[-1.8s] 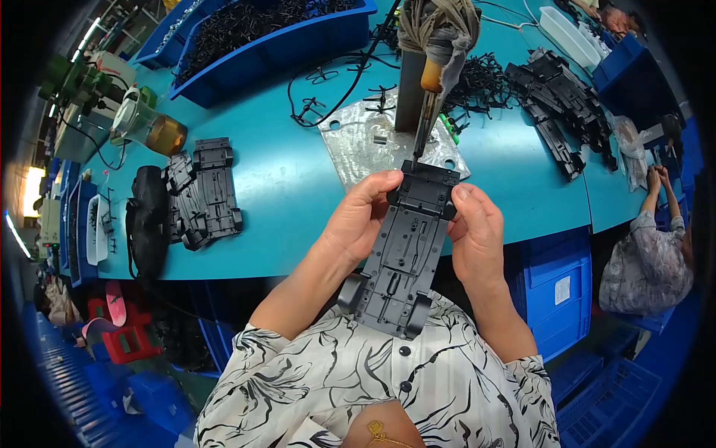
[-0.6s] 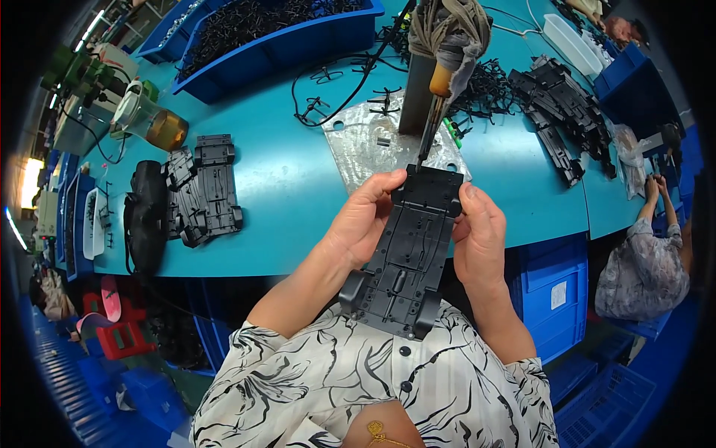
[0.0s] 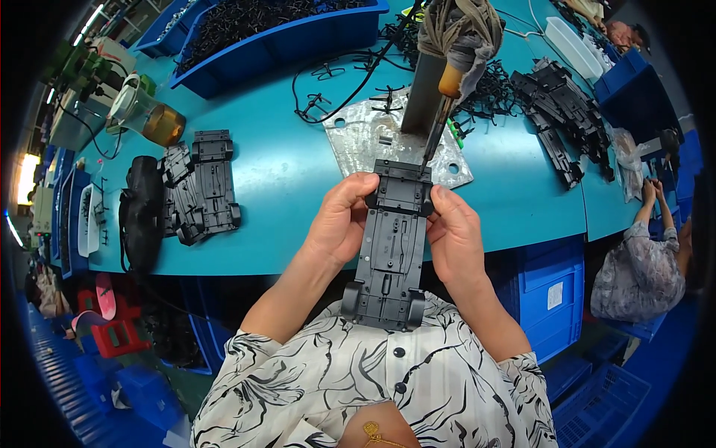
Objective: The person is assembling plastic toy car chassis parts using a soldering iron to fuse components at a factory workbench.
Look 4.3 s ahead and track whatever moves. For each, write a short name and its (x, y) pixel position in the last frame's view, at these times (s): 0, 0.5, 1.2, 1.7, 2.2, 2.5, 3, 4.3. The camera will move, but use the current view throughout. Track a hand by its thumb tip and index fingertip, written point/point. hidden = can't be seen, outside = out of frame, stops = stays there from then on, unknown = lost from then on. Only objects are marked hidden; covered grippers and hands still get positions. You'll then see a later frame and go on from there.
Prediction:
black plastic toy car chassis: (393, 243) (397, 246) (398, 249) (399, 250) (400, 251) (400, 250) (405, 252) (334, 259)
left hand: (371, 175)/(380, 180) (372, 175)/(388, 181) (372, 178)/(387, 184) (372, 180)/(388, 184) (373, 182)/(385, 184) (373, 182)/(388, 185) (376, 184)/(386, 185) (365, 194)/(364, 197)
right hand: (441, 188)/(425, 190) (444, 185)/(431, 191) (447, 185)/(431, 189) (446, 184)/(430, 187) (445, 183)/(431, 189) (447, 182)/(431, 188) (450, 186)/(432, 188) (386, 211)/(381, 219)

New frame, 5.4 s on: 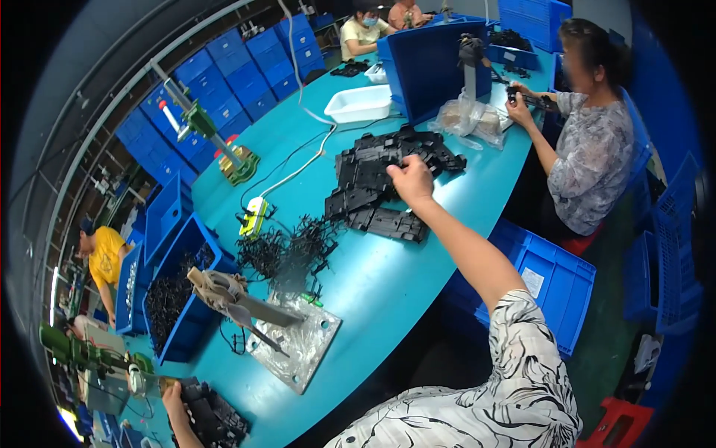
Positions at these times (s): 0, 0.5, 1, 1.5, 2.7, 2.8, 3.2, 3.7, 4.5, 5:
black plastic toy car chassis: (375, 174) (361, 171) (370, 286) (326, 361) (307, 387) (307, 387) (333, 388) (329, 378) (321, 345) (320, 343)
small black plastic axle piece: hidden hidden hidden hidden (331, 269) (333, 269) (363, 282) (359, 288) hidden hidden
left hand: (175, 384)/(179, 390) (180, 396)/(180, 397) (301, 407)/(303, 404) (316, 358)/(353, 372) (338, 386)/(348, 383) (339, 386)/(350, 383) (361, 371)/(371, 367) (351, 382)/(358, 377) (359, 352)/(370, 343) (364, 351)/(368, 353)
right hand: (389, 169)/(403, 164) (389, 161)/(392, 165) (421, 225)/(421, 228) (395, 296)/(395, 292) (337, 260)/(338, 260) (338, 260)/(339, 261) (378, 288)/(377, 286) (372, 283)/(364, 281) (384, 358)/(371, 354) (386, 362)/(373, 358)

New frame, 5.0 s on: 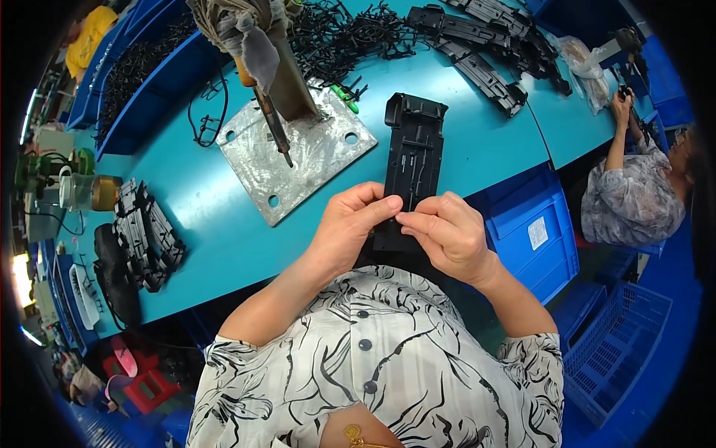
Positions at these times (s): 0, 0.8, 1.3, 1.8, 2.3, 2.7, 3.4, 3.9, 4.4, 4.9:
black plastic toy car chassis: (411, 171) (421, 159) (427, 160) (454, 163) (454, 161) (451, 160) (436, 175) (397, 203) (375, 201) (355, 191)
left hand: (396, 202)/(398, 206) (398, 200)/(402, 201) (398, 201)/(399, 200) (405, 210)/(390, 184) (400, 200)/(392, 197) (402, 207)/(408, 193) (416, 228)/(408, 190) (330, 195)/(372, 203) (298, 191)/(349, 201) (274, 194)/(323, 197)
right hand: (412, 229)/(408, 218) (429, 212)/(427, 214) (434, 206)/(441, 192) (432, 202)/(436, 184) (426, 206)/(432, 188) (427, 199)/(428, 185) (443, 198)/(427, 198) (404, 221)/(399, 208) (375, 224)/(363, 209) (352, 217)/(342, 199)

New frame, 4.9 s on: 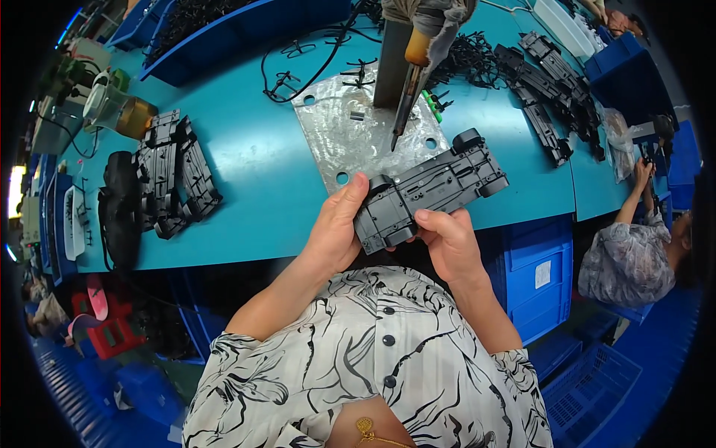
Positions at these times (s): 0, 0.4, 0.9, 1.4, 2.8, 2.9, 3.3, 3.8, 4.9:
black plastic toy car chassis: (431, 192) (427, 173) (426, 161) (429, 159) (429, 161) (429, 161) (427, 162) (428, 161) (421, 161)
left hand: (355, 170)/(394, 188) (353, 143)/(390, 168) (354, 125)/(390, 153) (351, 125)/(388, 148) (355, 127)/(392, 148) (353, 126)/(391, 148) (353, 126)/(390, 148) (352, 126)/(390, 148) (348, 127)/(383, 145)
right hand: (422, 214)/(412, 196) (419, 194)/(411, 172) (418, 182)/(408, 162) (414, 183)/(411, 167) (416, 184)/(412, 166) (415, 185)/(410, 167) (414, 184)/(410, 167) (413, 184)/(410, 165) (415, 183)/(407, 171)

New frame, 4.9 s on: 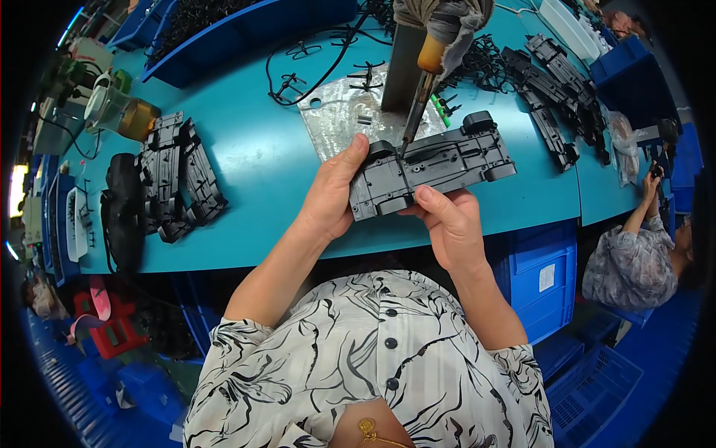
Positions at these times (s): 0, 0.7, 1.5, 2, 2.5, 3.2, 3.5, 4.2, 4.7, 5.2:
black plastic toy car chassis: (431, 167) (423, 155) (423, 155) (423, 155) (423, 149) (425, 143) (426, 147) (423, 140) stops
left hand: (357, 132)/(391, 150) (349, 119)/(381, 135) (350, 117)/(383, 135) (351, 115)/(384, 137) (348, 119)/(381, 133) (352, 118)/(380, 130) (356, 118)/(382, 132) (353, 103)/(378, 127) stops
right hand: (424, 189)/(416, 177) (415, 180)/(405, 178) (412, 179)/(405, 170) (412, 179)/(405, 172) (431, 163)/(414, 174) (434, 157)/(414, 174) (432, 162)/(414, 180) (429, 153)/(409, 171) stops

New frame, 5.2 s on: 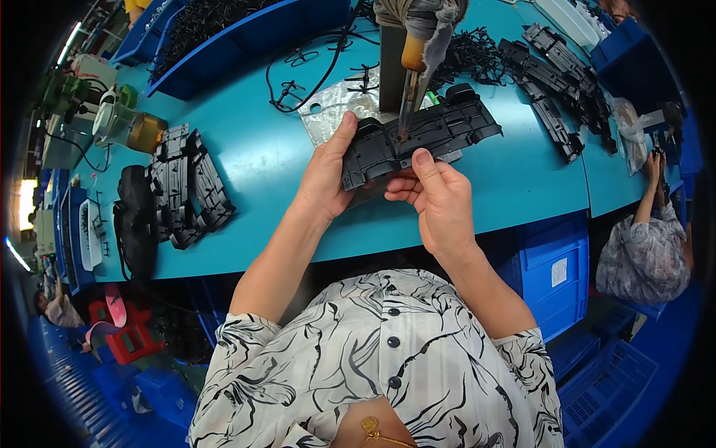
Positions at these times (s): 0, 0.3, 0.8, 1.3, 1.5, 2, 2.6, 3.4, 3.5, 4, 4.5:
black plastic toy car chassis: (421, 137) (421, 137) (420, 138) (421, 136) (420, 145) (458, 196) (429, 245) (433, 252) (430, 254) (441, 251) (436, 253)
small black plastic axle piece: hidden hidden hidden hidden hidden (426, 239) (429, 219) (438, 232) (439, 234) (445, 243) (437, 248)
left hand: (348, 109)/(378, 133) (348, 110)/(378, 132) (349, 109)/(379, 133) (349, 108)/(379, 131) (349, 115)/(380, 133) (382, 185)/(402, 192) (417, 190)/(426, 182) (427, 209)/(432, 204) (411, 210)/(414, 206) (429, 212)/(435, 207) (430, 217)/(436, 216)
right hand: (424, 151)/(408, 170) (425, 150)/(405, 169) (425, 149)/(404, 168) (424, 149)/(405, 169) (424, 157)/(407, 174) (442, 221)/(441, 209) (469, 210)/(467, 196) (450, 213)/(446, 214) (442, 213)/(442, 218) (476, 224)/(487, 207) (463, 231)/(471, 218)

